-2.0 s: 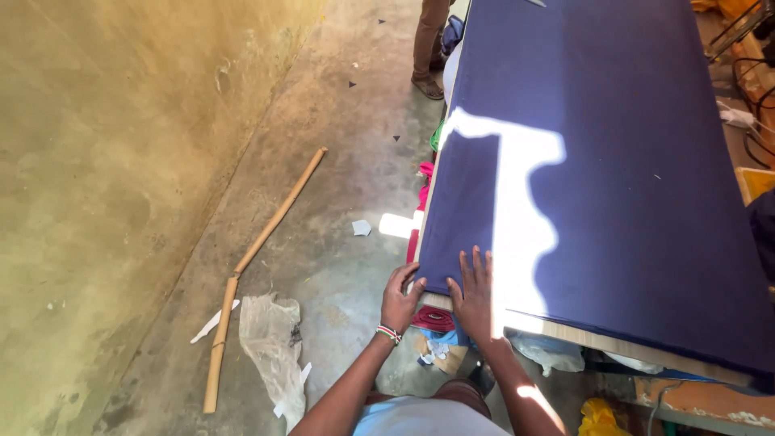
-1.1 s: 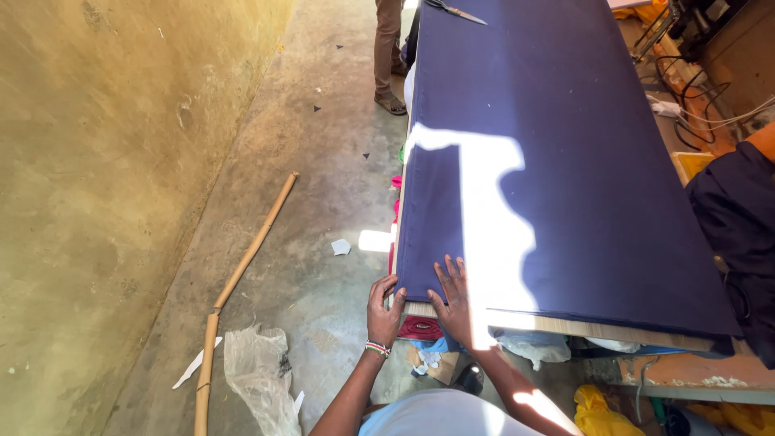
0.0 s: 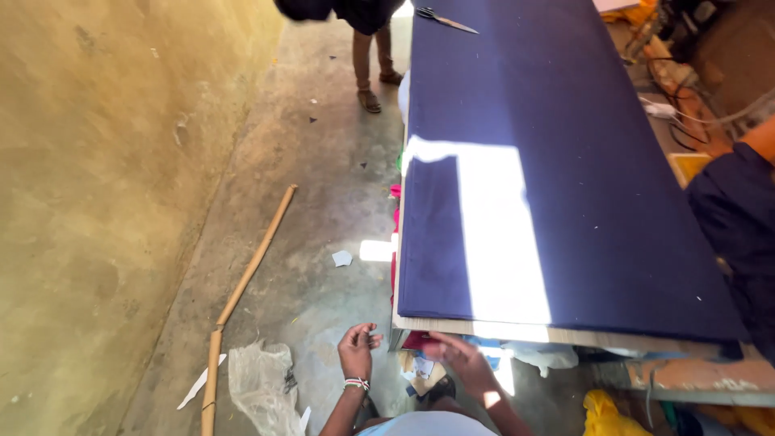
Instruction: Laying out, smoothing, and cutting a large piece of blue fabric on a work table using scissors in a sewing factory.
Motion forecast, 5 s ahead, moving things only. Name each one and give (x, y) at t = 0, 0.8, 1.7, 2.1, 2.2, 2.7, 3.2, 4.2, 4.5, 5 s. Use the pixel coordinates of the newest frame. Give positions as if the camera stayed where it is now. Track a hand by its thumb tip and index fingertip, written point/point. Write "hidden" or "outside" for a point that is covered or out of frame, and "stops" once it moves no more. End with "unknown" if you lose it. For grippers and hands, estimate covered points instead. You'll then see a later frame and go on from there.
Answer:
large navy blue fabric sheet: hidden (234, 328) (287, 296) (262, 304) (256, 293) (259, 273) (281, 276) (303, 245) (316, 199) (298, 244)
left hand: (364, 327)/(372, 327) (252, 236)/(252, 191) (271, 365)/(277, 359) (135, 387)/(135, 375) (100, 383)/(82, 391) (99, 329)/(100, 330) (180, 321)/(177, 319) (322, 328)/(323, 314) (315, 339)/(318, 334) (319, 343)/(294, 352)
right hand: (444, 348)/(432, 333) (345, 158)/(283, 160) (300, 332)/(311, 309) (330, 397)/(341, 395) (333, 416)/(345, 414) outside/(377, 407) outside (308, 399)/(326, 410) (305, 371)/(324, 375) (320, 374)/(334, 385)

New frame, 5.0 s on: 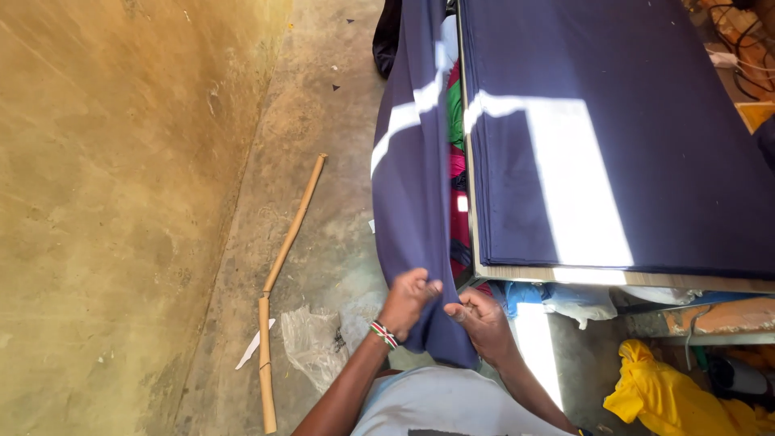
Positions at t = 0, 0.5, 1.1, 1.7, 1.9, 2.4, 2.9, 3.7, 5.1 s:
large navy blue fabric sheet: (414, 188) (448, 194) (434, 147) (446, 153) (457, 159) (437, 150) (431, 172) (444, 196) (266, 79)
left hand: (439, 280)/(417, 289) (338, 253)/(335, 254) (439, 268)/(443, 262) (434, 260)/(436, 258) (395, 249)/(400, 245) (442, 248)/(446, 247) (437, 248)/(436, 240) (433, 260)/(443, 260) unknown
right hand: (450, 306)/(460, 317) (553, 283)/(558, 289) (450, 286)/(454, 284) (464, 268)/(467, 265) (523, 252)/(528, 255) (453, 259)/(454, 255) (451, 259)/(449, 251) (447, 271)/(446, 266) (407, 248)/(386, 260)

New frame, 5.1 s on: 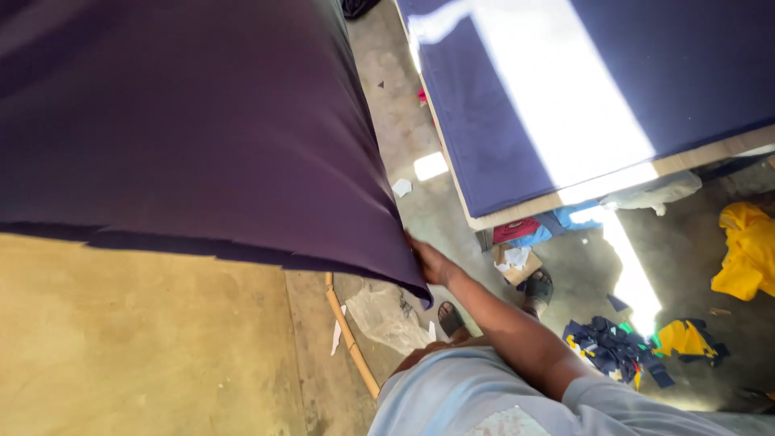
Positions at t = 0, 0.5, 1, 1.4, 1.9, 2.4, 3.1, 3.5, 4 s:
large navy blue fabric sheet: (194, 133) (189, 163) (190, 136) (408, 63) (605, 10) (630, 5) (620, 38) (608, 54) (608, 61)
right hand: (401, 227)/(391, 242) (416, 282)/(415, 284) (479, 207)/(486, 206) (697, 98)/(704, 107) outside outside outside outside outside

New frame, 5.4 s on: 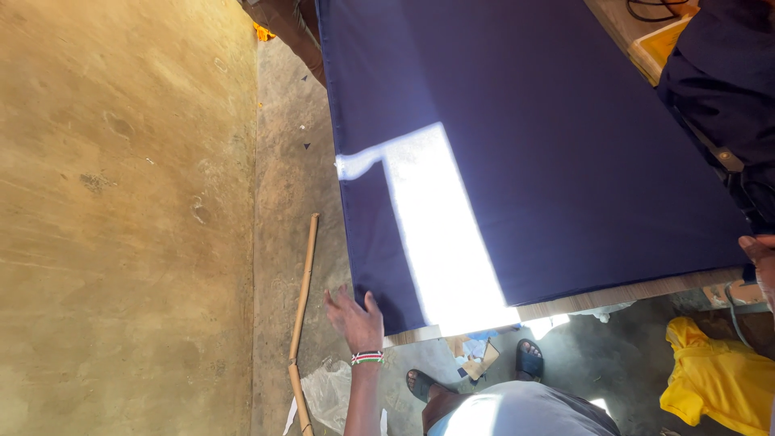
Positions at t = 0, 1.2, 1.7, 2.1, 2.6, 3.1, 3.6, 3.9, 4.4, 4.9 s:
large navy blue fabric sheet: (509, 163) (479, 165) (478, 139) (493, 124) (488, 120) (485, 123) (486, 129) stops
left hand: (367, 295)/(344, 286) (353, 303)/(346, 286) (357, 303)/(348, 291) (352, 307)/(345, 297) (346, 270)/(341, 278) stops
right hand: (747, 236)/(754, 240) (743, 238)/(755, 216) (608, 128)/(615, 94) (639, 127)/(650, 101) (634, 129)/(646, 102) (651, 126)/(672, 98) (658, 124)/(674, 103) (662, 124)/(670, 110) (669, 124)/(676, 124) (669, 122)/(675, 129)

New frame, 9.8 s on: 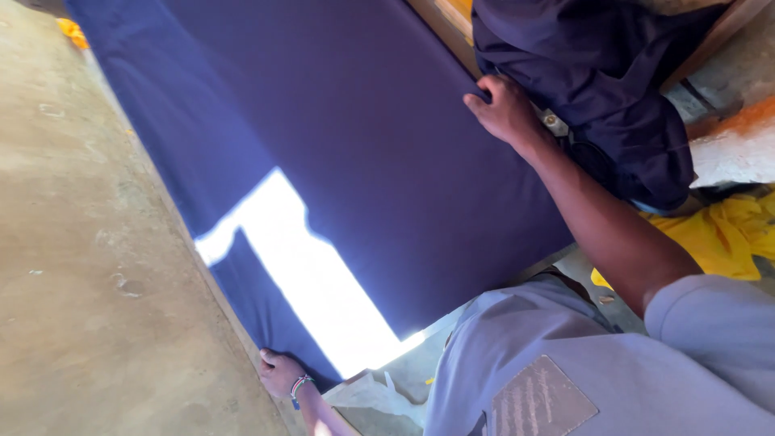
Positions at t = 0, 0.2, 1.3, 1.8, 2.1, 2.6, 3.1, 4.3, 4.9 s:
large navy blue fabric sheet: (333, 163) (318, 164) hidden hidden hidden (322, 129) (318, 164) (301, 201) (303, 286)
right hand: (469, 97)/(479, 89) (440, 69)/(455, 61) unknown

